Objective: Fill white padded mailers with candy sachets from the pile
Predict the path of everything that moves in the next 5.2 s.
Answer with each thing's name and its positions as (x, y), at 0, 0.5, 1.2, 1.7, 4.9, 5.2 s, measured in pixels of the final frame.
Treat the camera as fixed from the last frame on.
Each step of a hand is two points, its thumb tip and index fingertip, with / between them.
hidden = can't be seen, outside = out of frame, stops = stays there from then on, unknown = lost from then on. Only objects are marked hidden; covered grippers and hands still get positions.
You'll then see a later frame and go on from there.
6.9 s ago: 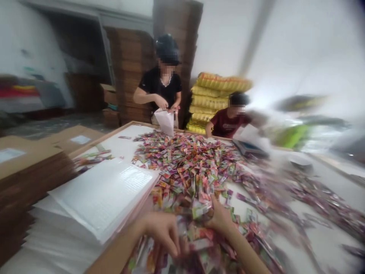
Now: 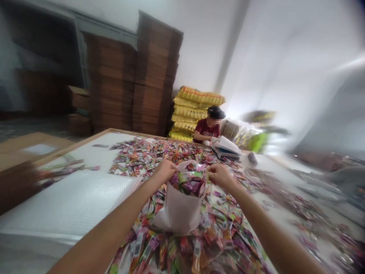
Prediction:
white padded mailer: (184, 204) (186, 195) (191, 189) (185, 187) hidden hidden
white padded mailer: (71, 205) (71, 205) (71, 205) (71, 205) (78, 208) (81, 210)
handful of candy sachets: (188, 181) (194, 192) (197, 187) (195, 185) hidden hidden
handful of candy sachets: hidden hidden hidden hidden (182, 238) (192, 234)
candy sachet: hidden (211, 175) (233, 166) (200, 164) hidden hidden
left hand: (176, 171)/(173, 175) (181, 172)/(182, 170) (178, 171)/(189, 168) (178, 173)/(182, 162) (107, 215)/(104, 213) (113, 207)/(110, 213)
right hand: (209, 174)/(209, 178) (221, 170)/(219, 169) (241, 173)/(239, 170) (197, 195)/(193, 175) (193, 235)/(196, 223) (197, 238)/(196, 229)

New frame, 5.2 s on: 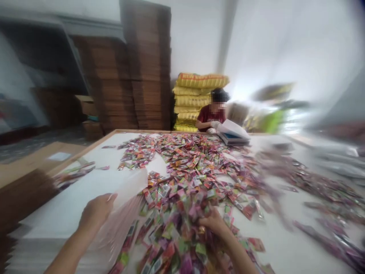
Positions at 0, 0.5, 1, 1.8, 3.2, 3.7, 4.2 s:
white padded mailer: (88, 202) (159, 205) (153, 198) (195, 172) (182, 184) (184, 191) (164, 199)
handful of candy sachets: (195, 217) (218, 193) (195, 213) hidden (193, 206) (198, 198) (205, 185)
left hand: (118, 197)/(118, 202) (184, 212)/(185, 216) (187, 187)/(187, 189) (194, 197)/(195, 194) unknown
right hand: (199, 220)/(199, 212) (217, 204)/(219, 194) (202, 232)/(193, 217) unknown

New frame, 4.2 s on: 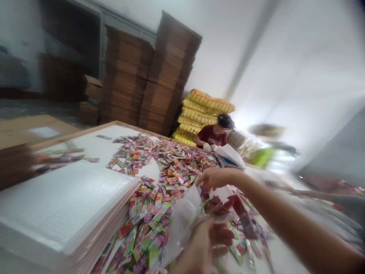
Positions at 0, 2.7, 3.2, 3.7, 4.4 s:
white padded mailer: (66, 202) (66, 202) (66, 202) (69, 198) (121, 225)
handful of candy sachets: hidden (180, 218) (178, 226) (164, 221) (202, 228)
left hand: (213, 209)/(227, 223) (181, 208)/(181, 204) (182, 225)/(183, 221) (100, 211)/(98, 210) (155, 246)/(159, 242)

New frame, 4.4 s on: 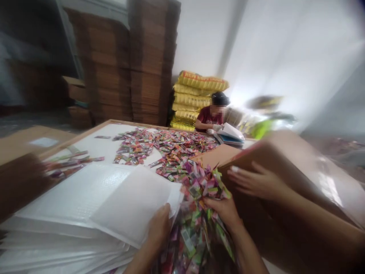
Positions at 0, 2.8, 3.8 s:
white padded mailer: (137, 205) (137, 203) (181, 209)
handful of candy sachets: (202, 194) (170, 176) (176, 176)
left hand: (169, 216)/(172, 212) (171, 183)/(171, 177) (164, 173)/(164, 172)
right hand: (198, 196)/(200, 181) (165, 171)/(153, 162) (194, 168)/(192, 161)

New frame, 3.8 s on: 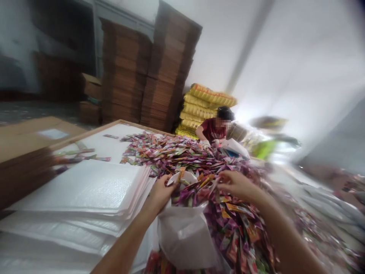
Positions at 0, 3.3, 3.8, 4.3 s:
white padded mailer: (185, 228) (183, 227) (187, 204) (191, 210)
handful of candy sachets: (191, 192) hidden (199, 188) (192, 207)
left hand: (177, 186)/(177, 184) (177, 198)/(178, 176) (175, 246)/(173, 192) (178, 224)/(173, 188)
right hand: (213, 186)/(209, 178) (187, 265)/(182, 224) (194, 216)/(186, 202) (226, 178)/(224, 156)

